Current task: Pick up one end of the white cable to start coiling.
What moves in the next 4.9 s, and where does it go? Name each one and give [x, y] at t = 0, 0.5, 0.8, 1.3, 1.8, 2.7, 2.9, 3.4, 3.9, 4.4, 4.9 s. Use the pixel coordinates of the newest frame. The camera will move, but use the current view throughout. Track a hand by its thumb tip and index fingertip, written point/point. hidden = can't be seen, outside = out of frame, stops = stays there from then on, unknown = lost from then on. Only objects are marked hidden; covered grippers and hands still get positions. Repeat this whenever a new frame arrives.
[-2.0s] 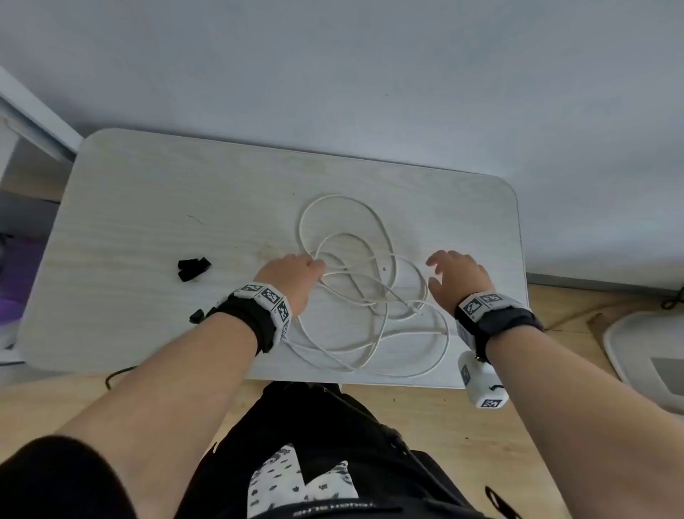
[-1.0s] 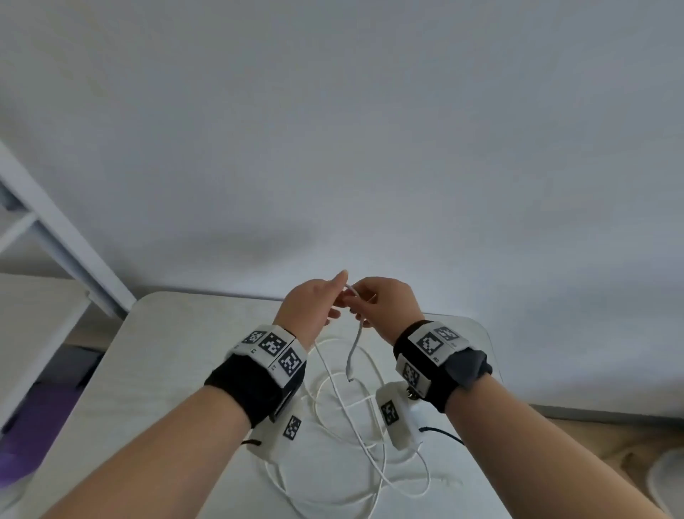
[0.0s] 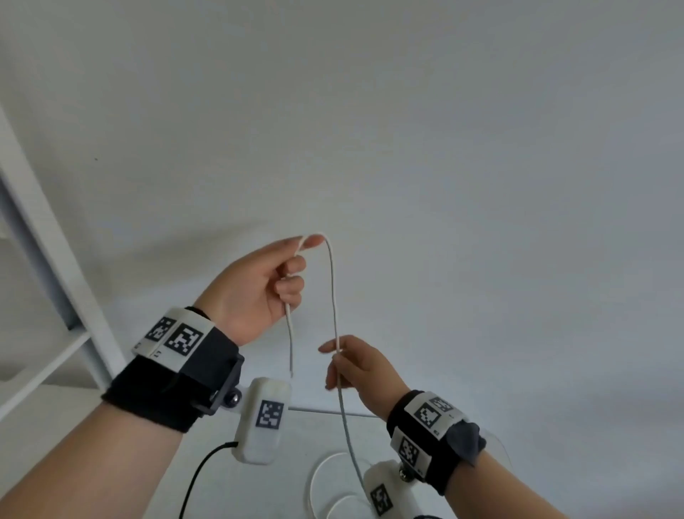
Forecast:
white cable: [337, 342] [320, 320] [307, 356] [331, 307] [355, 318] [313, 324] [299, 342] [325, 337] [346, 367] [335, 321] [310, 288]
left hand: [301, 240]/[323, 240] [279, 225]/[287, 201] [296, 236]/[313, 242] [338, 278]/[351, 291] [324, 280]/[331, 306] [282, 252]/[302, 244] [305, 269]/[322, 264] [335, 311]/[352, 307] [325, 327]/[324, 354] [282, 268]/[289, 288] [255, 229]/[265, 243]
right hand: [335, 354]/[322, 352] [353, 366]/[356, 374] [341, 384]/[336, 388] [349, 292]/[337, 292] [354, 279]/[385, 286] [366, 366]/[364, 369] [344, 363]/[337, 365] [342, 311]/[352, 298] [357, 325]/[389, 328] [365, 338]/[369, 359] [360, 391]/[360, 404]

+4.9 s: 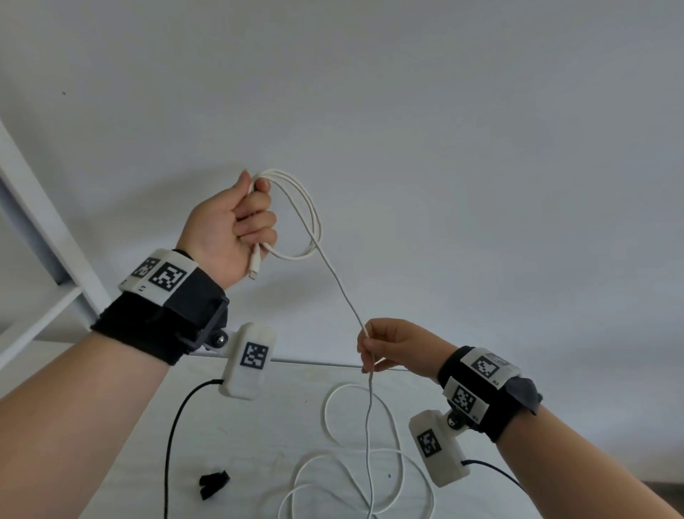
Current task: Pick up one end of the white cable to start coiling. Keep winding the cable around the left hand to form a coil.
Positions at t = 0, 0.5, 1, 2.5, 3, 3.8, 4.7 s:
white cable: [312, 238] [299, 245] [317, 279] [285, 218] [293, 264] [273, 243] [267, 267]
left hand: [251, 172]/[263, 187] [283, 208]/[294, 221] [324, 242]/[333, 260] [232, 167]/[239, 184] [267, 207]/[275, 229] [238, 194]/[246, 207] [240, 214]/[257, 231]
right hand: [363, 342]/[363, 353] [379, 307]/[364, 314] [340, 333]/[323, 342] [399, 321]/[402, 337] [361, 330]/[362, 337] [383, 343]/[380, 357] [360, 382]/[359, 389]

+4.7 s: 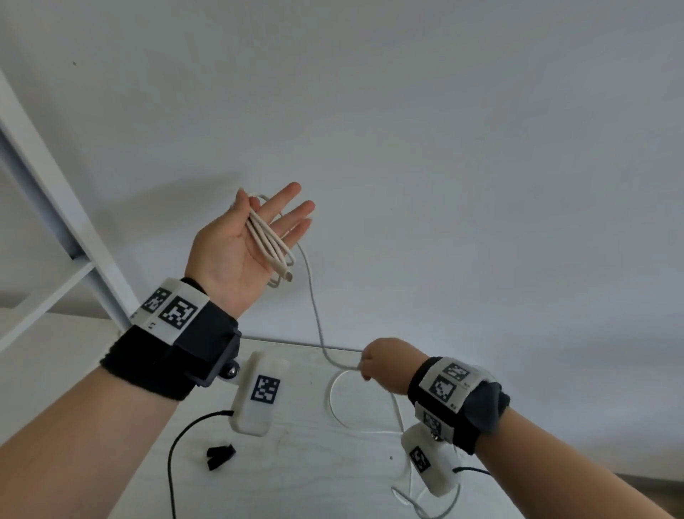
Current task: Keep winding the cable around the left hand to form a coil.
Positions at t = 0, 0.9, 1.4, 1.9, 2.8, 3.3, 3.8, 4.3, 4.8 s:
white cable: [276, 246] [316, 327] [336, 349] [279, 216] [291, 252] [277, 266] [287, 300] [309, 332] [329, 336]
left hand: [249, 190]/[266, 208] [342, 305]/[358, 315] [335, 292]/[372, 339] [242, 157]/[255, 178] [260, 199]/[269, 209] [277, 212]/[286, 242] [307, 274]/[312, 294] [326, 311]/[352, 326] [323, 280]/[326, 312]
right hand: [366, 365]/[364, 372] [365, 272]/[370, 293] [367, 263]/[379, 280] [382, 306]/[392, 329] [391, 306]/[394, 313] [326, 385]/[323, 392] [338, 308]/[337, 318] [344, 281]/[344, 292] [352, 279]/[360, 301]

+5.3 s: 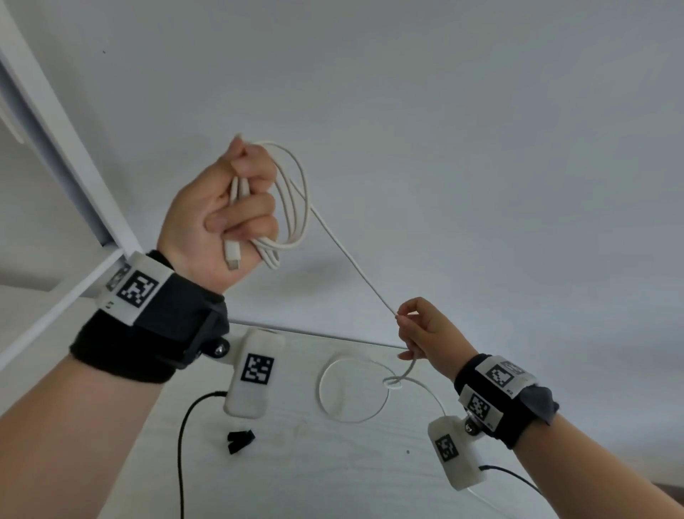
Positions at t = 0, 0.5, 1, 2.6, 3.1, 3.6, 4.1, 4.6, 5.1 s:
white cable: [283, 209] [276, 230] [307, 275] [237, 221] [185, 196] [199, 218] [294, 234] [290, 250] [325, 287]
left hand: [258, 147]/[262, 163] [273, 176]/[281, 196] [330, 246]/[344, 238] unknown
right hand: [396, 318]/[397, 323] [377, 340]/[376, 346] [356, 336]/[353, 343] [431, 307]/[437, 319] [496, 343]/[499, 357] [512, 402]/[525, 379] [358, 340]/[341, 328] [357, 353]/[359, 362] [352, 306]/[346, 310]

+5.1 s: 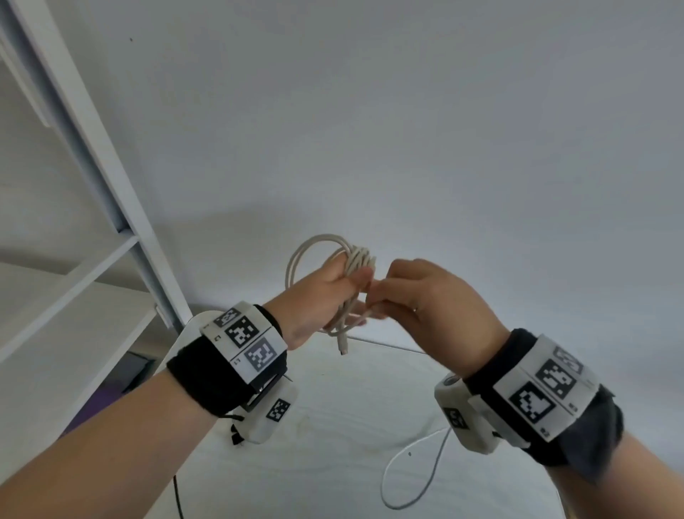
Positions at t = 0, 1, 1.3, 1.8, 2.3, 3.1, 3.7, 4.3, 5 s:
white cable: [340, 284] [374, 307] [329, 224] [317, 225] [314, 238] [342, 296] [366, 323] [333, 309] [300, 237]
left hand: [373, 265]/[381, 258] [358, 245]/[355, 284] [300, 158]/[305, 192] [284, 167]/[293, 193] [329, 196]/[337, 214] [380, 289]/[388, 282] [368, 275]/[367, 314] [328, 252]/[321, 288] [278, 181]/[287, 199]
right hand: [367, 304]/[361, 308] [407, 275]/[421, 303] [422, 311]/[419, 327] [422, 326]/[423, 332] [386, 351]/[386, 357] [372, 283]/[375, 293] [383, 282]/[398, 280] [441, 297]/[447, 296] [417, 328]/[411, 336]

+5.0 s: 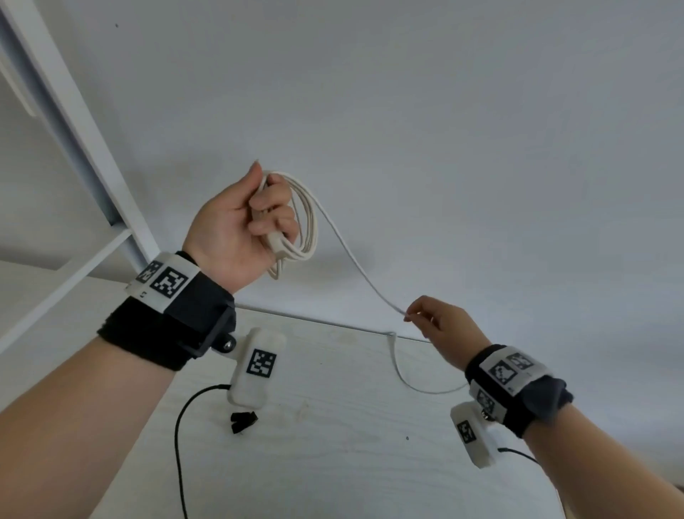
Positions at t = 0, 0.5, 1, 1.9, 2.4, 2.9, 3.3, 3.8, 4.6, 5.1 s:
white cable: [294, 225] [303, 236] [332, 274] [364, 293] [306, 223] [314, 261] [355, 317] [381, 329] [315, 246] [343, 266]
left hand: [271, 168]/[280, 185] [324, 207]/[328, 217] [366, 276]/[373, 274] [354, 229]/[348, 261] [286, 165]/[296, 192] [346, 237]/[355, 235] [383, 287]/[400, 291] [385, 287]/[341, 325] [303, 191]/[298, 226] [386, 261]/[376, 275]
right hand: [413, 314]/[407, 322] [361, 342]/[357, 347] [380, 282]/[374, 289] [404, 250]/[421, 276] [397, 314]/[399, 322] [363, 331]/[349, 320] [373, 304]/[388, 279] [409, 269]/[419, 280] [396, 336]/[357, 311] [336, 354]/[329, 351]

